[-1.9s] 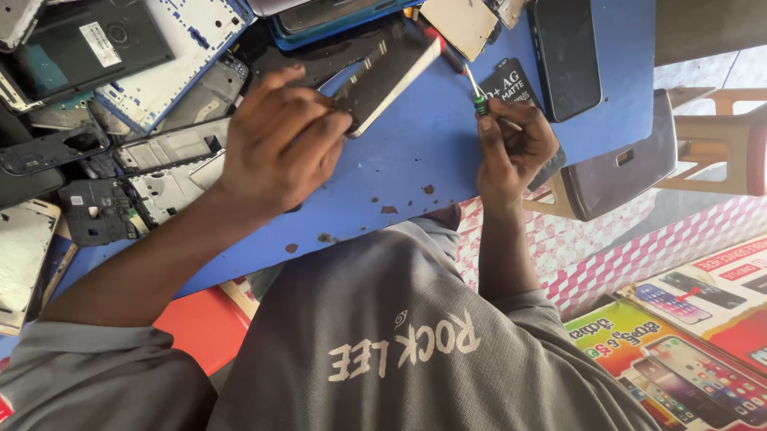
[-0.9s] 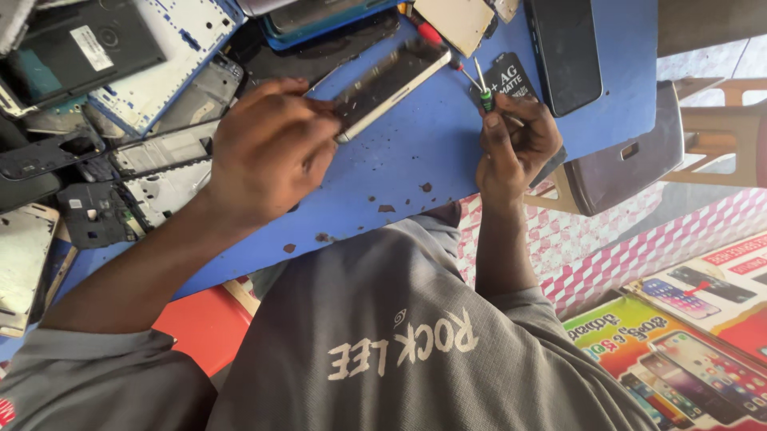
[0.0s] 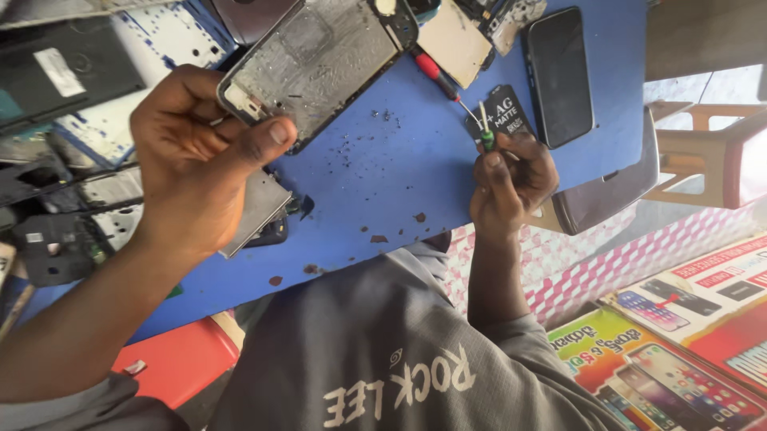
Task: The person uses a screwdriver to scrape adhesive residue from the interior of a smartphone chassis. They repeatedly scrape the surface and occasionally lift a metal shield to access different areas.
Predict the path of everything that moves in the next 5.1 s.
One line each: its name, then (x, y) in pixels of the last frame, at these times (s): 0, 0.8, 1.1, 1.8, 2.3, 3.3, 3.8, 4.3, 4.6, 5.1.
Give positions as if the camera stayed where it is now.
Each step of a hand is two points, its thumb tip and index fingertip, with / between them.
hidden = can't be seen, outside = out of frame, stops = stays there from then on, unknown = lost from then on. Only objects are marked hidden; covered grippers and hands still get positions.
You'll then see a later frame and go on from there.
black phone chassis with silver inner plate: (316, 62) (358, 166) (352, 142) (318, 52) stops
green and black screwdriver: (488, 141) (505, 150) (470, 120) (455, 79) (415, 64) hidden hidden hidden outside outside
left hand: (276, 139)/(248, 127) (337, 207)/(325, 174) (325, 169)/(309, 94) (276, 88)/(261, 62) outside outside unknown
right hand: (497, 147)/(510, 130) (503, 170)/(526, 150) (480, 138)/(493, 120) (460, 94)/(468, 78) (412, 68)/(414, 56) outside unknown

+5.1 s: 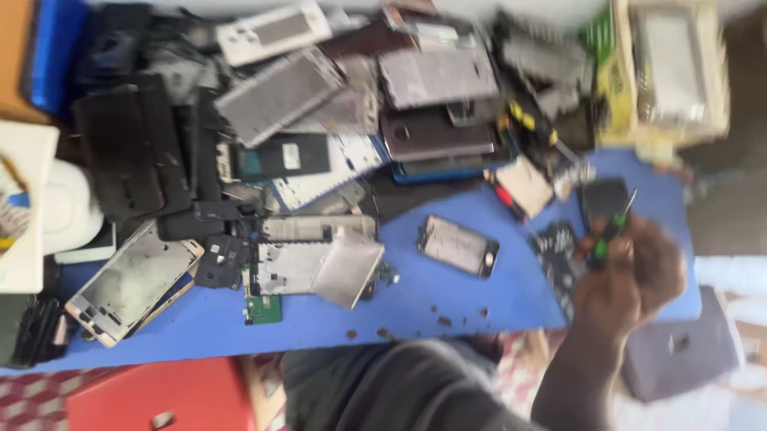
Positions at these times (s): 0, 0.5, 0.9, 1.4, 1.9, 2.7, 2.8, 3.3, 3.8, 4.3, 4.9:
black phone chassis with silver inner plate: (458, 245) (458, 245) (458, 245) (452, 241) (440, 243) (443, 264) (445, 266) (455, 274) stops
green and black screwdriver: (610, 231) (595, 237) (550, 256) (515, 266) (510, 275) (501, 282) (501, 286) (496, 283) (486, 282) (493, 283) (480, 294)
left hand: (131, 261)/(44, 210) (228, 336)/(158, 288) (438, 282)/(465, 197) (428, 270)/(451, 206) (446, 296)/(450, 206) (426, 321)/(460, 224) (429, 321)/(450, 233) (438, 324)/(447, 251) stops
right hand: (618, 242)/(628, 229) (598, 248)/(620, 230) (558, 265)/(567, 249) (521, 269)/(518, 255) (507, 278)/(514, 265) (500, 284)/(501, 273) (502, 289)/(502, 279) (496, 286)/(493, 288) (489, 285)/(485, 286) (493, 282)/(492, 274) (484, 293)/(480, 291)

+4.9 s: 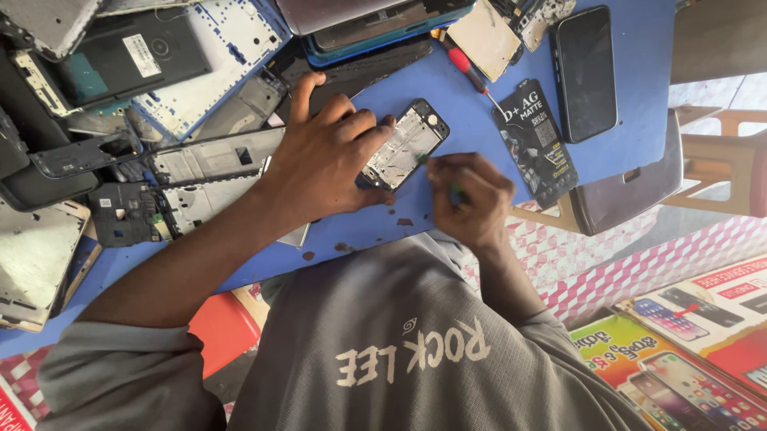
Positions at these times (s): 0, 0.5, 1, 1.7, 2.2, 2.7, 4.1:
black phone chassis with silver inner plate: (404, 146) (403, 148) (403, 147) (406, 143) (405, 139) (406, 137) (408, 129)
green and black screwdriver: (434, 168) (433, 166) (425, 182) (431, 163) (436, 145) (438, 150) (441, 144)
left hand: (390, 204)/(388, 124) (392, 206)/(388, 125) (395, 207)/(386, 126) (393, 205)/(387, 120) (397, 205)/(384, 81) (396, 202)/(385, 100) (397, 192)/(382, 87)
right hand: (438, 165)/(433, 164) (437, 169)/(432, 168) (429, 182)/(424, 178) (436, 168)/(433, 170) (440, 149)/(438, 146) (443, 154)/(439, 151) (438, 142)/(439, 137)

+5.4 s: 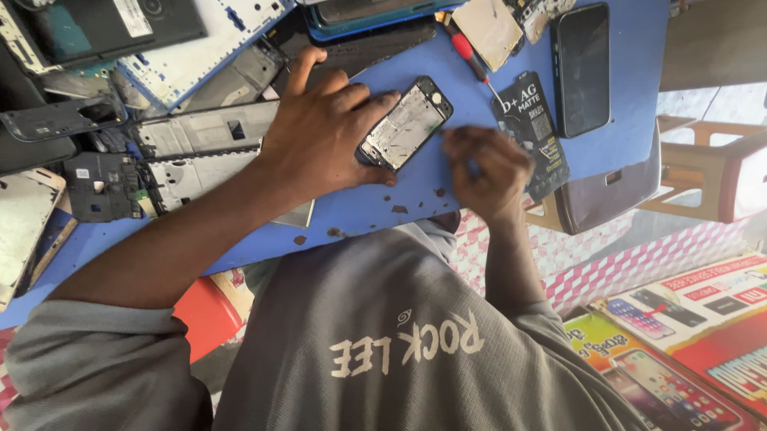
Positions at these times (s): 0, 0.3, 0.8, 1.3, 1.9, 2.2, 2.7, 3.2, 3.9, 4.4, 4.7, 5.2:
black phone chassis with silver inner plate: (404, 126) (403, 128) (402, 131) (402, 135) (404, 139) (405, 140) (406, 141) (408, 144) stops
green and black screwdriver: (453, 141) (458, 138) (458, 144) (455, 148) (455, 153) (452, 150) (459, 157) (459, 156) (459, 160) (458, 164) (466, 163) (467, 158)
left hand: (392, 189)/(390, 92) (390, 192)/(391, 96) (389, 197)/(389, 101) (388, 201)/(388, 108) (390, 203)/(388, 113) (392, 204)/(391, 112) (391, 203)/(392, 113) stops
right hand: (449, 141)/(447, 137) (460, 142)/(452, 144) (461, 151)/(461, 145) (455, 151)/(457, 145) (455, 156)/(457, 150) (455, 156)/(455, 152) (458, 159)/(459, 155) (463, 161)/(464, 155) (464, 161)/(467, 162) stops

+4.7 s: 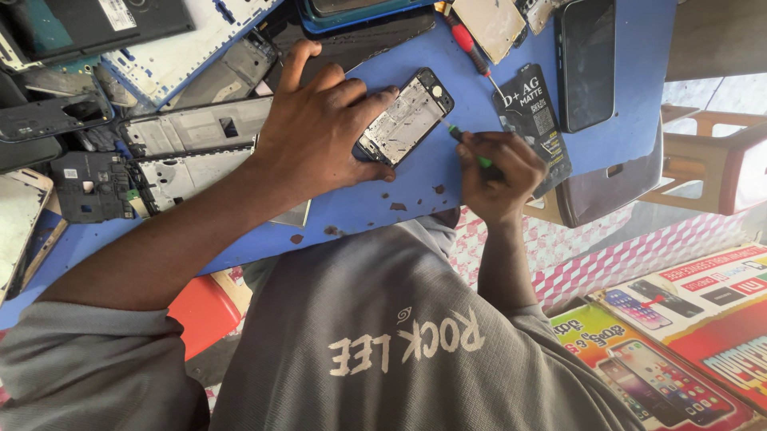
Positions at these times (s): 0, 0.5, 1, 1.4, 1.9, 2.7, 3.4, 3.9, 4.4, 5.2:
green and black screwdriver: (463, 140) (463, 135) (463, 127) (456, 128) (457, 127) (441, 146) (445, 153) (443, 151) (467, 141) (454, 148)
right hand: (463, 143)/(468, 140) (461, 137)/(466, 136) (460, 131)/(463, 126) (462, 129)/(466, 124) (463, 131)/(467, 124) (453, 142)/(456, 143) (455, 153)/(458, 147) (448, 154)/(452, 148) (463, 148)/(468, 141) (457, 151)/(460, 145)

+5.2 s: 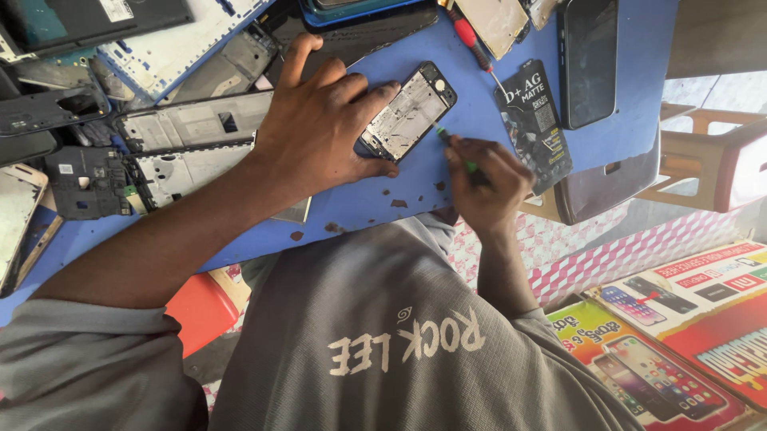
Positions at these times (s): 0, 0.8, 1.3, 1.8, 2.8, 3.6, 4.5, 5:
right hand: (453, 147)/(456, 141) (454, 155)/(458, 148) (452, 154)/(457, 149) (460, 156)/(461, 149) (463, 136)/(457, 132) (458, 137)/(453, 131) (458, 132)/(455, 126) (458, 129)/(456, 123)

